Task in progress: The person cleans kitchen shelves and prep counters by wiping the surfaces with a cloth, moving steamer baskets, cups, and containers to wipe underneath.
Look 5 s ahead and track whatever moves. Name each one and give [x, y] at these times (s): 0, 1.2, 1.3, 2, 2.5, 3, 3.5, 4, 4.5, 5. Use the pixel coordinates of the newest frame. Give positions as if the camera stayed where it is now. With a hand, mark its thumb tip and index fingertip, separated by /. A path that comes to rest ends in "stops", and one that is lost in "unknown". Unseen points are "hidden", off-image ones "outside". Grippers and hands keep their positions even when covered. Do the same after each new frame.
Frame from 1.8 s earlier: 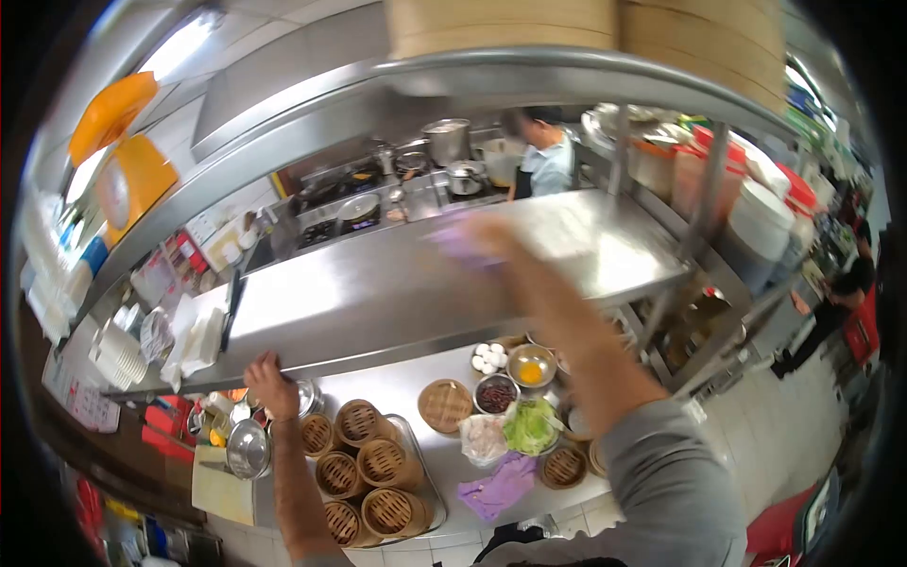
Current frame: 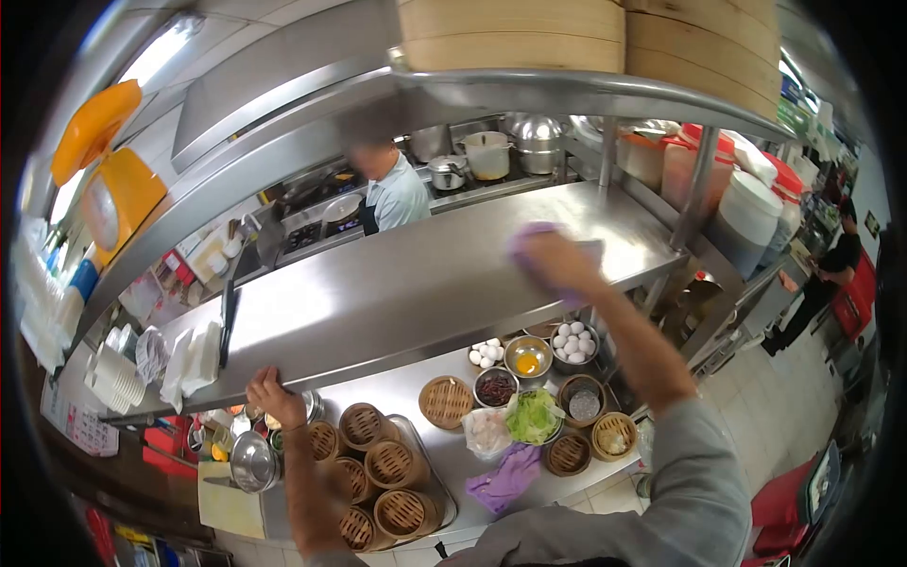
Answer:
purple cleaning cloth: [539, 249] [502, 334] [590, 303] [814, 238] [807, 472] outside [617, 517] [598, 387] [369, 32] [652, 77]
metal tray with large bamboo steamers: [602, 45] [602, 45] [602, 45] [604, 9] hidden hidden [454, 537] [444, 332] [434, 282] [432, 279]
short stack of darker bamboo steamers: hidden hidden hidden hidden hidden [133, 331] [330, 269] [427, 167] [426, 158] [426, 158]
left hand: [276, 379]/[272, 369] [386, 265]/[403, 213] [392, 171]/[442, 155] [321, 168]/[367, 60] unknown
right hand: [532, 258]/[530, 258] [530, 300]/[524, 294] [630, 257]/[609, 249] [815, 138]/[786, 126] unknown

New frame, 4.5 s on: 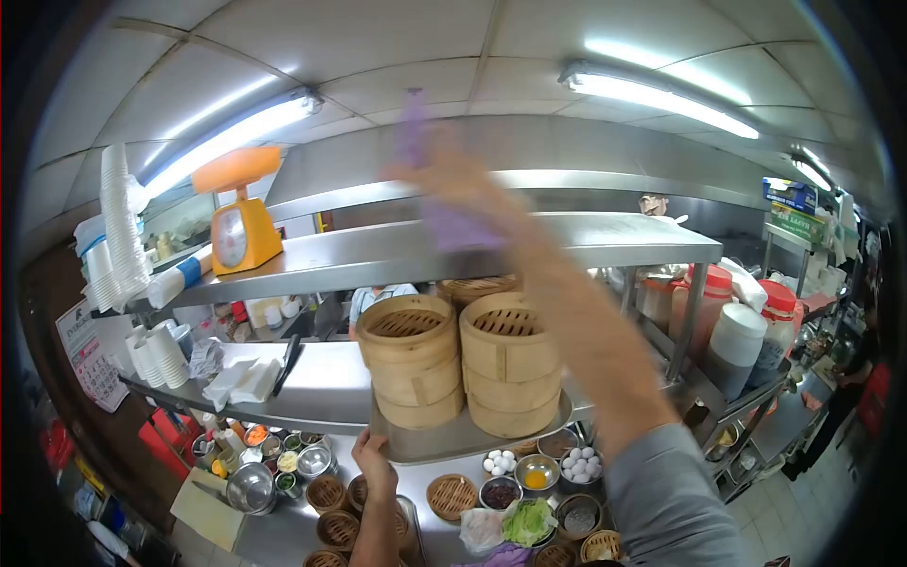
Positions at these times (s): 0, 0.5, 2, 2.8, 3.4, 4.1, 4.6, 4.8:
purple cleaning cloth: [453, 215] [644, 239] [449, 217] [675, 229] [519, 240] [372, 253] [625, 216] [526, 214]
left hand: [382, 438]/[380, 426] [365, 422]/[357, 407] [339, 401]/[343, 405] stops
right hand: [390, 176]/[417, 167] [616, 236]/[607, 217] [438, 218]/[409, 225] [661, 229]/[665, 224] [462, 275]/[462, 259] [342, 250]/[362, 257] [606, 221]/[616, 228] [486, 212]/[499, 221]

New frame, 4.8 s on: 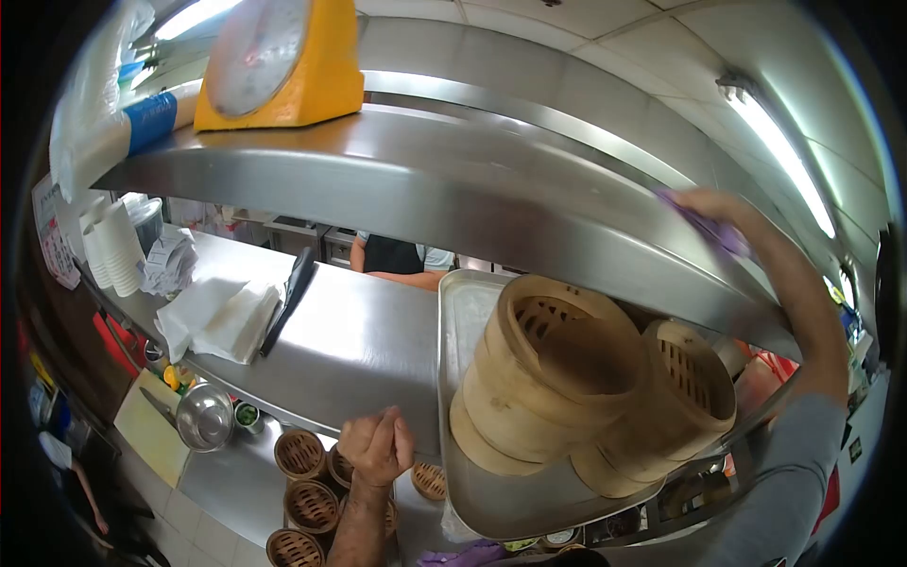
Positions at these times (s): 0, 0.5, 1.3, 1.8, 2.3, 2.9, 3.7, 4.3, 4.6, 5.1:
purple cleaning cloth: [709, 227] [729, 239] [735, 260] [770, 347] [789, 304] [677, 205] [805, 322] [798, 324] [590, 189] [806, 324]
right hand: [666, 196]/[665, 210] [707, 218]/[712, 225] [673, 291]/[665, 231] [754, 294]/[747, 262] [776, 289]/[762, 275] [662, 197]/[610, 171] [803, 292]/[798, 282] [805, 296]/[800, 297] [457, 214]/[467, 195] [819, 337]/[823, 323]

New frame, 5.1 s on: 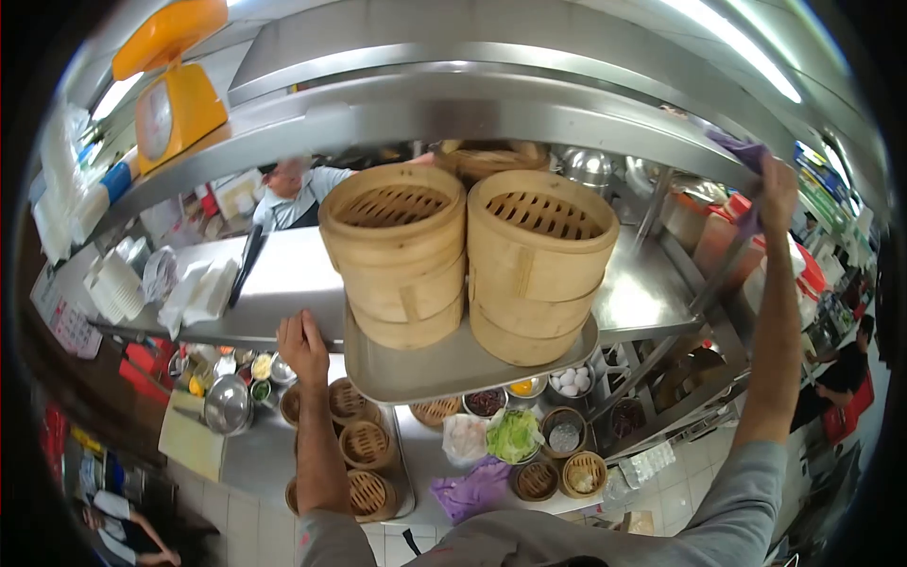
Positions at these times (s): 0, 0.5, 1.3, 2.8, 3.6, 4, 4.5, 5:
purple cleaning cloth: [743, 156] [597, 380] [624, 472] outside hidden [827, 394] [822, 297] [803, 267]
metal tray with large bamboo steamers: [468, 283] [468, 283] [489, 394] outside hidden [805, 164] [766, 122] [715, 100]
short stack of darker bamboo steamers: [493, 159] [493, 159] [531, 212] [302, 380] outside outside outside [645, 19]
left hand: [306, 314]/[309, 316] [369, 361]/[343, 332] [386, 532]/[358, 470] unknown
right hand: [767, 170]/[764, 150] [623, 352]/[616, 337] [630, 431]/[606, 420] outside unknown

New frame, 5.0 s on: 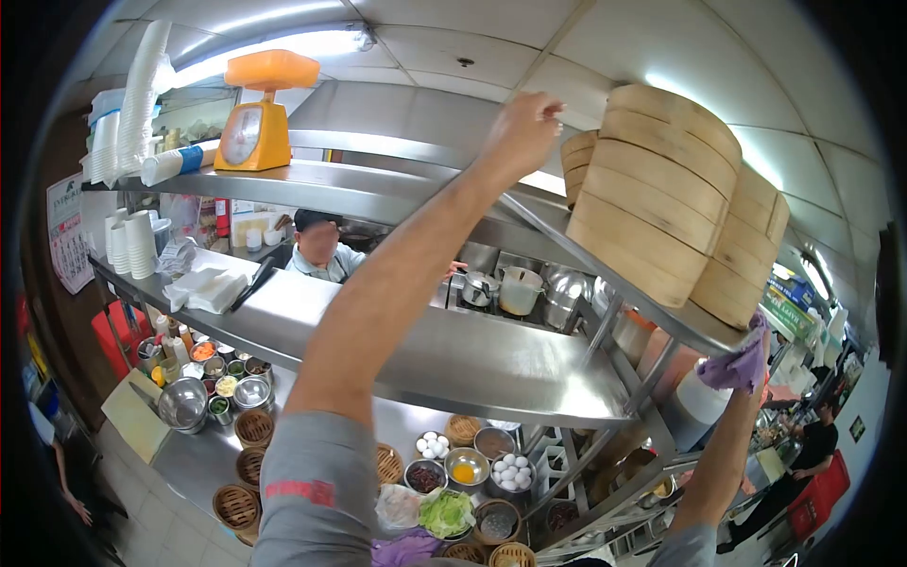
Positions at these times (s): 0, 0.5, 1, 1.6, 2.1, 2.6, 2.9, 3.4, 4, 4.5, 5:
purple cleaning cloth: [737, 361] [765, 329] [767, 328] [765, 327] hidden hidden hidden hidden hidden [765, 374] [731, 367]
metal tray with large bamboo steamers: [666, 227] [676, 240] [684, 249] [676, 247] [675, 247] [669, 252] [668, 248] [669, 245] [668, 252] [656, 268] [658, 264]
short stack of darker bamboo steamers: [578, 166] [585, 180] [591, 175] [584, 184] [581, 185] [583, 174] [572, 157] [553, 135] [555, 174] [575, 185] hidden
left hand: [562, 119]/[557, 106] [610, 163]/[606, 135] [619, 158]/[624, 136] [621, 191]/[639, 144] [613, 195]/[644, 155] [600, 199]/[631, 154] [557, 178]/[608, 146] [499, 158]/[565, 117] [503, 177]/[578, 138] [553, 343]/[580, 232] [617, 270]/[594, 257]

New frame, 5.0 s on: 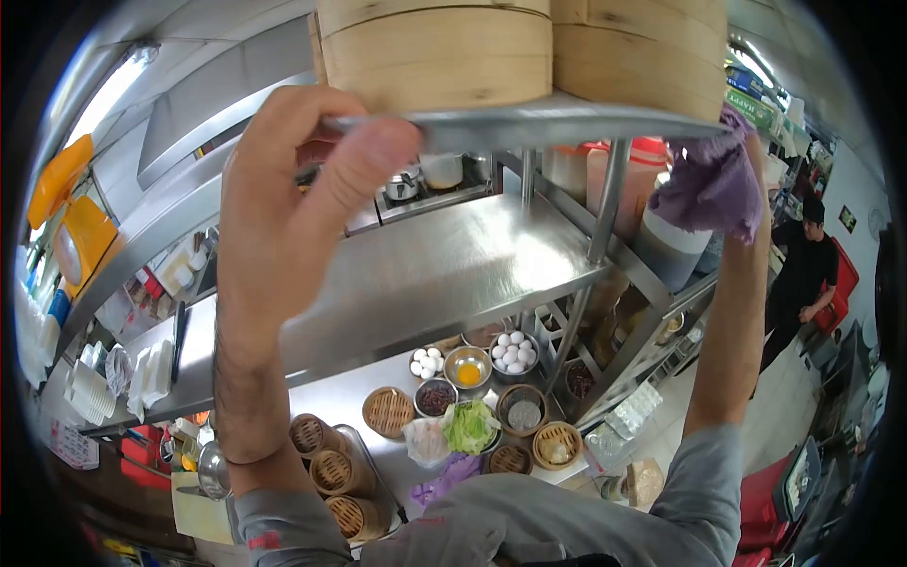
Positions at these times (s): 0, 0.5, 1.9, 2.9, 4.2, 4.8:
purple cleaning cloth: [709, 184] [657, 136] [267, 365] [408, 497] [399, 505] [439, 558]
metal tray with large bamboo steamers: [531, 71] [515, 60] hidden hidden hidden hidden
metal tray with small bamboo steamer stacks: [333, 475] [333, 475] [333, 475] [290, 476] [326, 504] [351, 537]
left hand: [381, 124]/[367, 120] [388, 93]/[376, 93] [342, 560]/[344, 561] [311, 542]/[311, 542] [335, 550]/[331, 545] outside/[343, 562]
right hand: [709, 120]/[693, 99] [668, 88]/[652, 85] [255, 394]/[245, 381] [390, 498]/[390, 490] [400, 511]/[400, 503] [430, 559]/[428, 551]

